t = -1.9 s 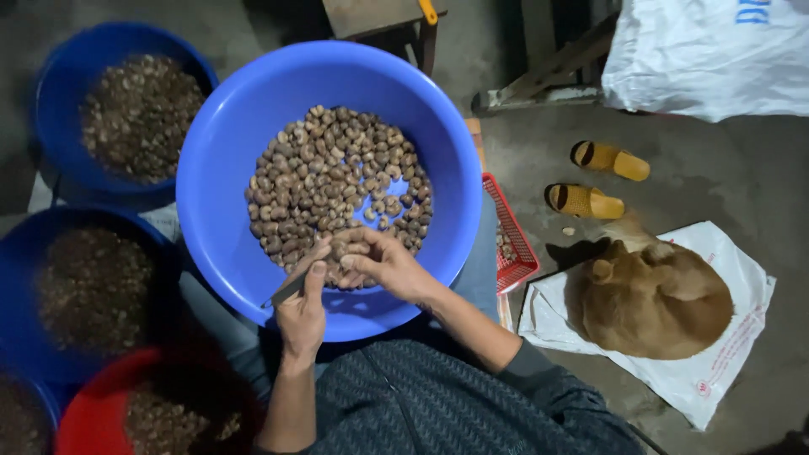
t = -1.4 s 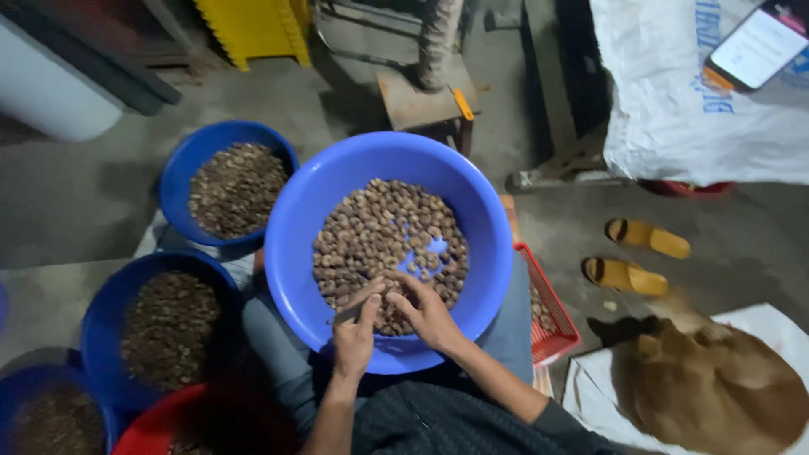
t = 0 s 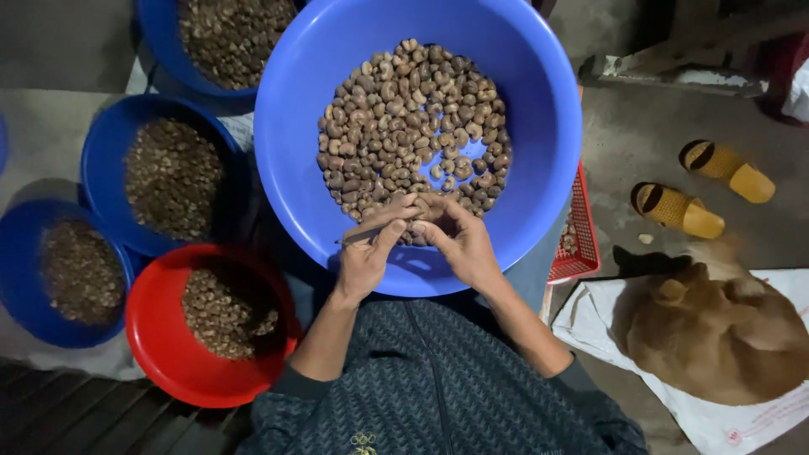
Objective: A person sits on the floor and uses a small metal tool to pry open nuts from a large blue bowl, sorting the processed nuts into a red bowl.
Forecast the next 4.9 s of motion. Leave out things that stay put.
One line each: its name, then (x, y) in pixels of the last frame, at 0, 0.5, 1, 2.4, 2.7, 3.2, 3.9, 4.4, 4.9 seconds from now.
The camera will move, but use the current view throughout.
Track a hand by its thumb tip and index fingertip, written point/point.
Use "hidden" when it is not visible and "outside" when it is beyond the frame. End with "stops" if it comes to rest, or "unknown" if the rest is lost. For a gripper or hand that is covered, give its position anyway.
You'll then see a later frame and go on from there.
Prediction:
right hand: (417, 227)/(421, 200) (421, 220)/(403, 205) (432, 211)/(412, 197) (578, 213)/(589, 216) (576, 150)/(578, 131) (442, 175)/(436, 167) (417, 216)/(412, 198) (410, 226)/(417, 199) (406, 225)/(418, 206)

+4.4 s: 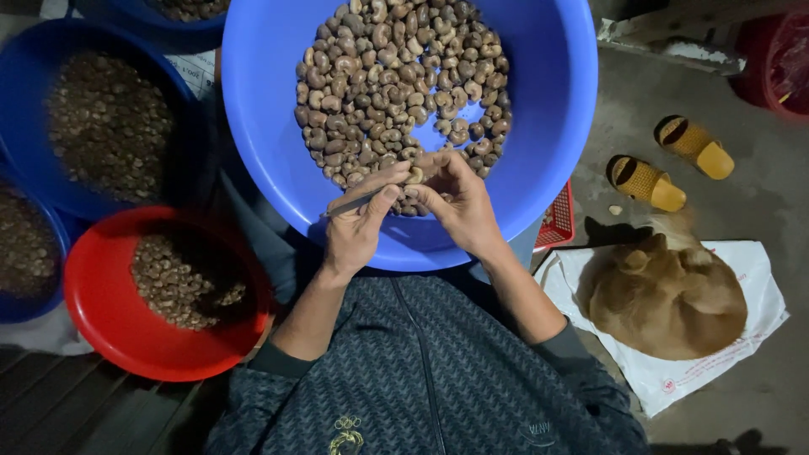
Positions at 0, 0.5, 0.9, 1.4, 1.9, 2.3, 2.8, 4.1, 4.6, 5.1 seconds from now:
brown cashew nut: (415, 176) (412, 180) (418, 170) (418, 171) (469, 166) (597, 173) hidden hidden hidden hidden
left hand: (391, 188)/(404, 174) (388, 186)/(403, 173) (392, 190)/(404, 175) (392, 188)/(408, 177) (386, 184)/(401, 172) (388, 180)/(405, 168) (377, 179)/(392, 163) (376, 169)/(390, 153) (379, 178)/(394, 162) (380, 181)/(395, 166)
right hand: (409, 191)/(418, 162) (407, 190)/(421, 170) (411, 183)/(428, 172) (410, 184)/(423, 165) (461, 174)/(464, 147) (596, 170)/(596, 162) (549, 126)/(557, 101) (414, 162)/(419, 156) (421, 167)/(407, 154) (415, 182)/(404, 157)

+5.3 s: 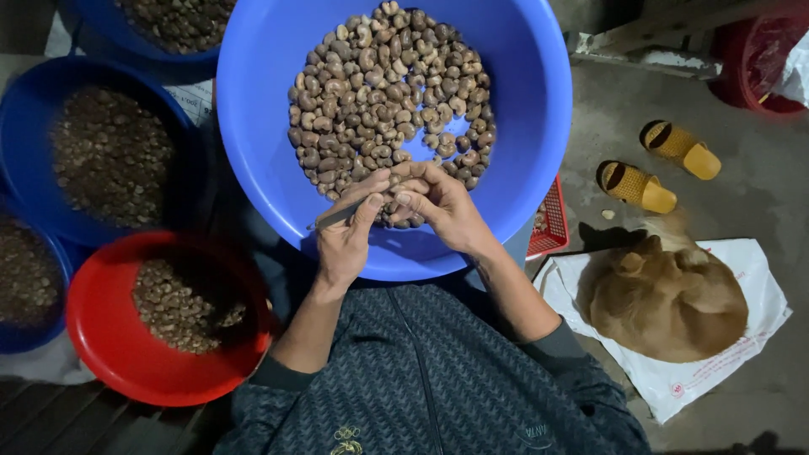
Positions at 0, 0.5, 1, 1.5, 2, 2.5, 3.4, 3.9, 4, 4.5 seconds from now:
brown cashew nut: (393, 185) (398, 184) (399, 189) (401, 196) (572, 151) hidden hidden hidden hidden hidden
brown cashew nut: hidden hidden hidden hidden hidden hidden (401, 174) (402, 183) (402, 181) (397, 190)
right hand: (404, 196)/(393, 171) (409, 190)/(391, 171) (403, 198)/(402, 170) (404, 208)/(406, 186) (569, 157)/(586, 139) (583, 137)/(592, 115) (405, 191)/(405, 161) (404, 197)/(401, 171) (403, 194)/(401, 170) (400, 202)/(392, 176)

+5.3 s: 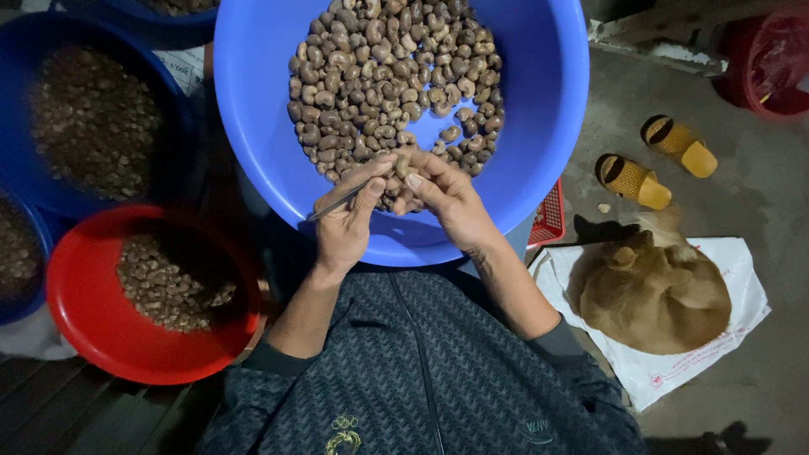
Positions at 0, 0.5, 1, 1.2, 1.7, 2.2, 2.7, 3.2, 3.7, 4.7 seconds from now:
small flat metal knife: (339, 202) (346, 201) (342, 202) (351, 192) (354, 187) (346, 195) (346, 194) (339, 199) (342, 202) (346, 205)
brown cashew nut: (402, 166) (407, 167) (459, 164) (608, 137) hidden hidden hidden hidden hidden hidden
right hand: (412, 175)/(395, 159) (404, 181)/(395, 159) (448, 167)/(446, 137) (603, 137)/(621, 119) (614, 132)/(625, 117) (440, 149)/(437, 148) (426, 167)/(435, 154) (408, 173)/(399, 153) (400, 186)/(401, 165) (420, 184)/(406, 162)

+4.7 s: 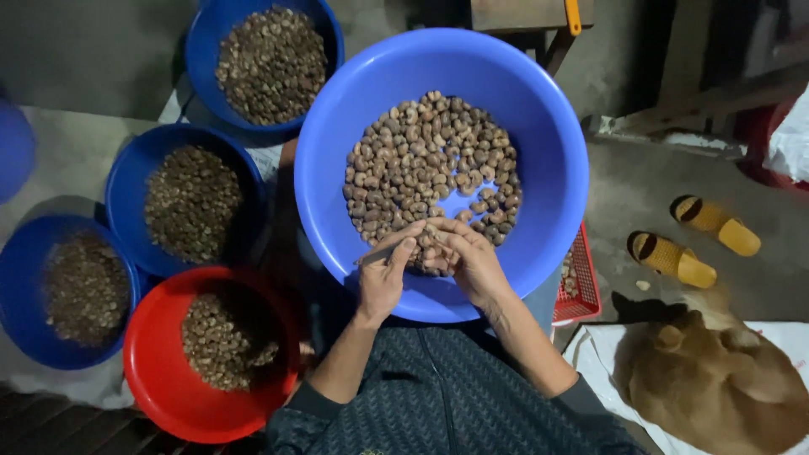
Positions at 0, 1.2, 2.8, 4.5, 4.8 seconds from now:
small flat metal knife: (380, 254) (376, 245) (346, 255) hidden (411, 203)
left hand: (407, 239)/(420, 227) (402, 232)/(412, 219) (368, 234)/(377, 223) (376, 192)/(381, 162) (442, 195)/(447, 177)
right hand: (443, 238)/(431, 221) (614, 216)/(634, 194) (401, 234)/(384, 203) (461, 166)/(448, 159) (465, 193)/(458, 182)

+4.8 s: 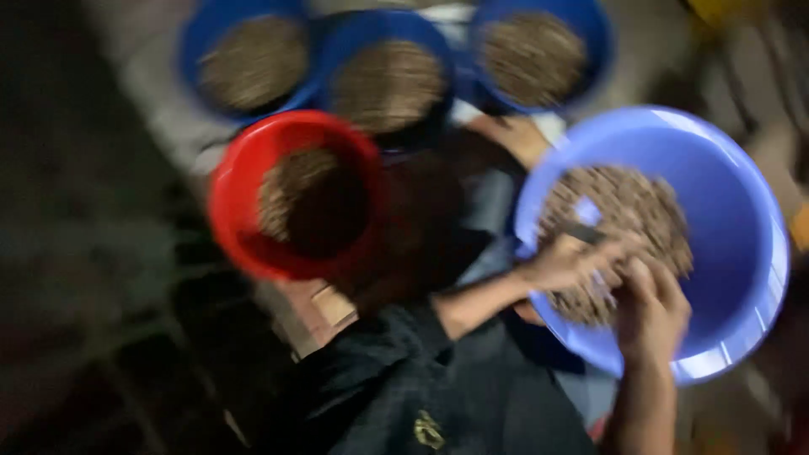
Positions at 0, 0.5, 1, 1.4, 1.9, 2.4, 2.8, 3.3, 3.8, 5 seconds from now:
small flat metal knife: (582, 234) (558, 234) (557, 232) (547, 232) (549, 232) (541, 221) (538, 225) (542, 238) (554, 226) (548, 225)
brown cashew nut: hidden (609, 256) (594, 257) (600, 258) (649, 288) hidden hidden hidden hidden hidden
left hand: (616, 252)/(634, 244) (591, 249)/(606, 252) (586, 243)/(600, 247) (576, 246)/(590, 250) (578, 247)/(587, 249) (568, 236)/(578, 241) (567, 237)/(572, 242) (567, 249)/(560, 259) (583, 239)/(593, 241) (578, 238)/(594, 242)
right hand: (639, 269)/(636, 256) (607, 264)/(612, 255) (602, 268)/(596, 259) (592, 264)/(603, 260) (639, 288)/(654, 286) (660, 407)/(678, 419) (607, 267)/(623, 254) (556, 264)/(563, 256) (596, 259)/(589, 245) (576, 256)/(592, 239)

